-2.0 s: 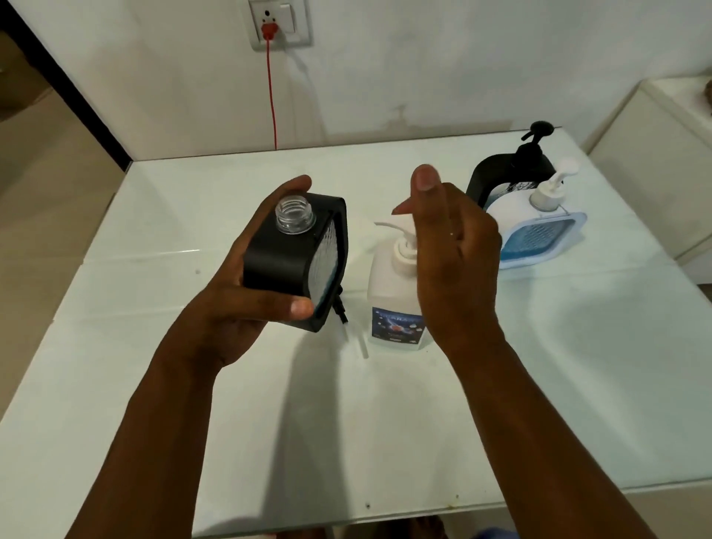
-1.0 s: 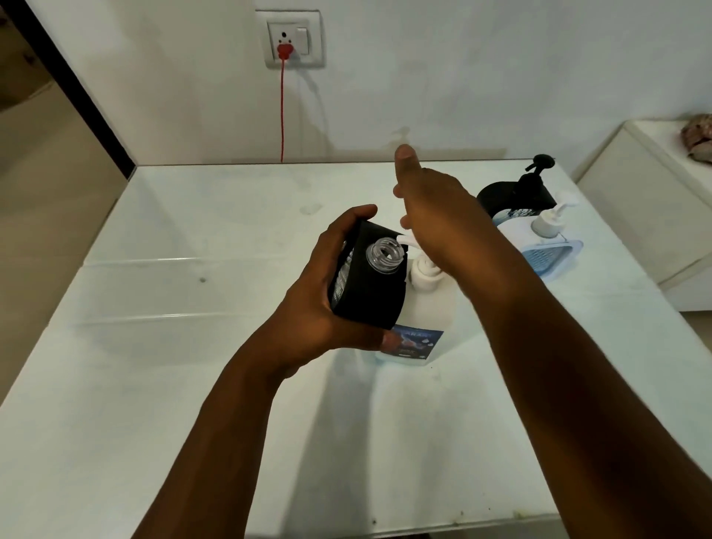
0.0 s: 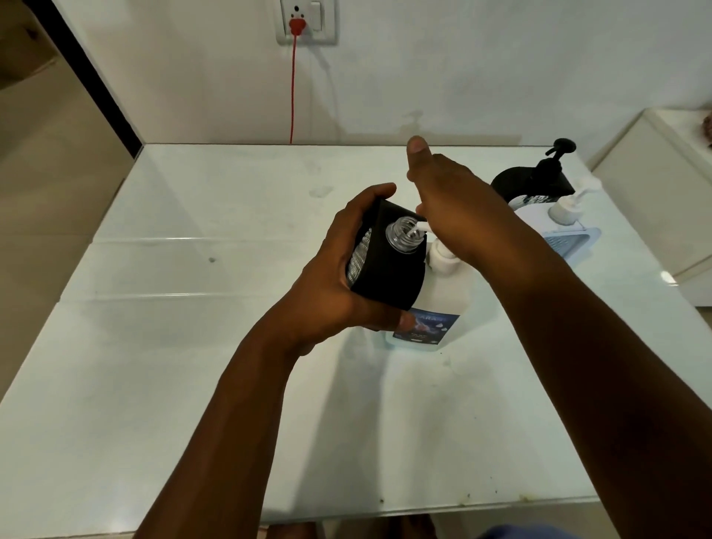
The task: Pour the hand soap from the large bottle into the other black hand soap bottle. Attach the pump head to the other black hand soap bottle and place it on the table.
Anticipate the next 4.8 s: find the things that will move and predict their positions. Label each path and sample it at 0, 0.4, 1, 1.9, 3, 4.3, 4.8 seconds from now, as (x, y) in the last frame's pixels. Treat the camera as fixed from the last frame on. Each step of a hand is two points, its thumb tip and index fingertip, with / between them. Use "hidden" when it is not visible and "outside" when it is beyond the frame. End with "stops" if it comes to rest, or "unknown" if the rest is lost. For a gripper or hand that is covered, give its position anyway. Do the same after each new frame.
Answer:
black soap bottle with clear window: (388, 257) (388, 257) (389, 259) (387, 258) (229, 258) (254, 257) (317, 267)
black pump head with tube: (372, 301) (372, 301) (372, 301) (372, 301) (372, 301) (327, 201) (381, 69)
left hand: (406, 324)/(393, 196) (406, 325)/(395, 196) (407, 326)/(395, 197) (404, 329)/(396, 198) (247, 307)/(236, 190) (281, 303)/(262, 193) (340, 313)/(322, 204)
right hand: (435, 144)/(417, 160) (428, 137)/(409, 167) (421, 136)/(405, 181) (422, 110)/(407, 176) (321, 252)/(330, 221) (319, 208)/(329, 191) (387, 77)/(425, 54)

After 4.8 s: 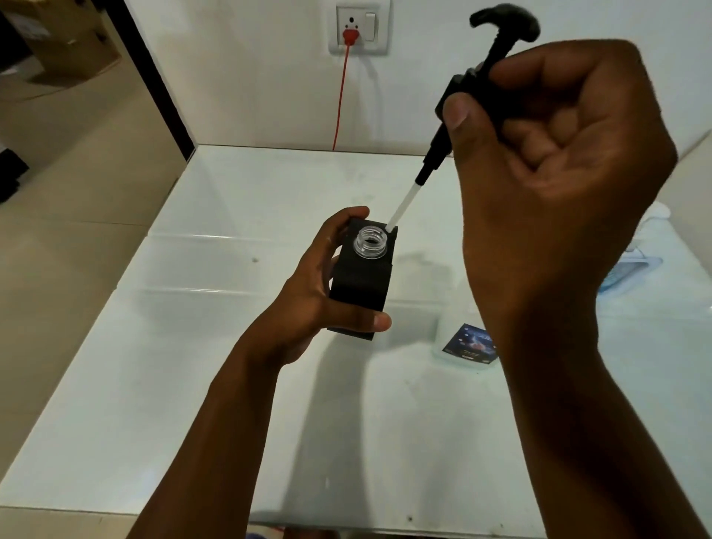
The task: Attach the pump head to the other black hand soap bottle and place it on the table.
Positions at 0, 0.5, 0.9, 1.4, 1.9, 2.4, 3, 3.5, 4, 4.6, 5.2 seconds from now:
black soap bottle with clear window: (363, 278) (371, 275) (353, 268) (358, 272) (356, 270) (358, 270) (353, 265) (355, 266) (358, 266) (355, 264) (334, 239)
black pump head with tube: (469, 98) (408, 144) (365, 202) (369, 214) (369, 212) (381, 210) (367, 210) (371, 209) (378, 206) (372, 203) (354, 170)
left hand: (383, 325)/(372, 216) (395, 319)/(379, 215) (381, 303)/(363, 206) (380, 307)/(363, 209) (381, 301)/(356, 209) (383, 301)/(361, 208) (381, 299)/(354, 205) (383, 300)/(355, 200) (389, 304)/(364, 198) (387, 300)/(358, 197) (343, 269)/(343, 220)
right hand: (467, 103)/(508, 81) (408, 154)/(436, 141) (361, 215)/(379, 200) (355, 228)/(392, 218) (354, 220)/(379, 207) (351, 216)/(381, 199) (361, 218)/(371, 187) (354, 214)/(380, 201) (354, 214)/(386, 197) (359, 211)/(383, 194) (317, 246)/(352, 174)

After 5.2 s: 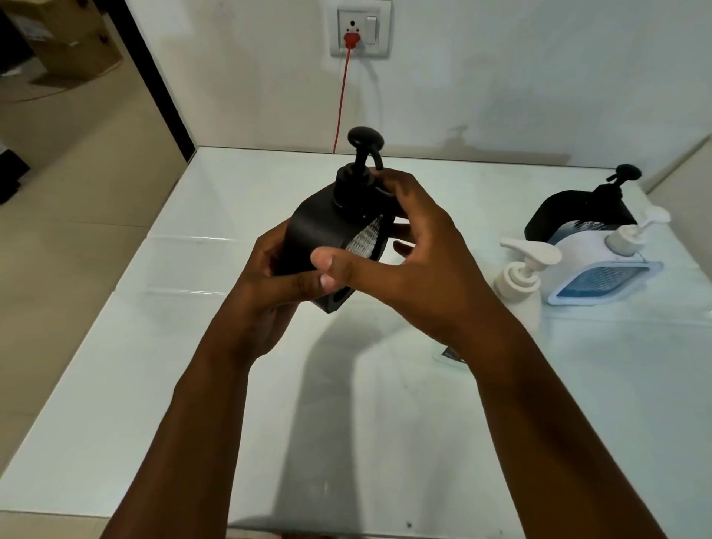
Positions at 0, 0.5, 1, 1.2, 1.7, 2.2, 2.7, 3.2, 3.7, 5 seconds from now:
black soap bottle with clear window: (336, 242) (384, 183) (626, 43) outside (669, 314) (629, 308) stops
black pump head with tube: (357, 172) (418, 90) outside outside outside (669, 271) (684, 272) stops
large white pump bottle with blue label: (507, 311) (507, 311) (507, 311) (507, 311) (507, 311) (507, 311) (507, 311) (507, 311) (509, 319) (708, 382)
left hand: (345, 272)/(345, 222) (317, 201)/(331, 177) (334, 222)/(363, 214) (331, 216)/(363, 219) (349, 236)/(370, 234) (358, 240)/(374, 239) (355, 240)/(373, 239) (407, 277)/(414, 266) (440, 299)/(457, 286) (475, 447)/(425, 322)
right hand: (319, 249)/(354, 176) (354, 145)/(414, 104) outside outside (652, 286)/outside (602, 296)/(675, 272) (693, 276)/outside (453, 314)/(531, 257) (470, 318)/(537, 261) (676, 393)/outside

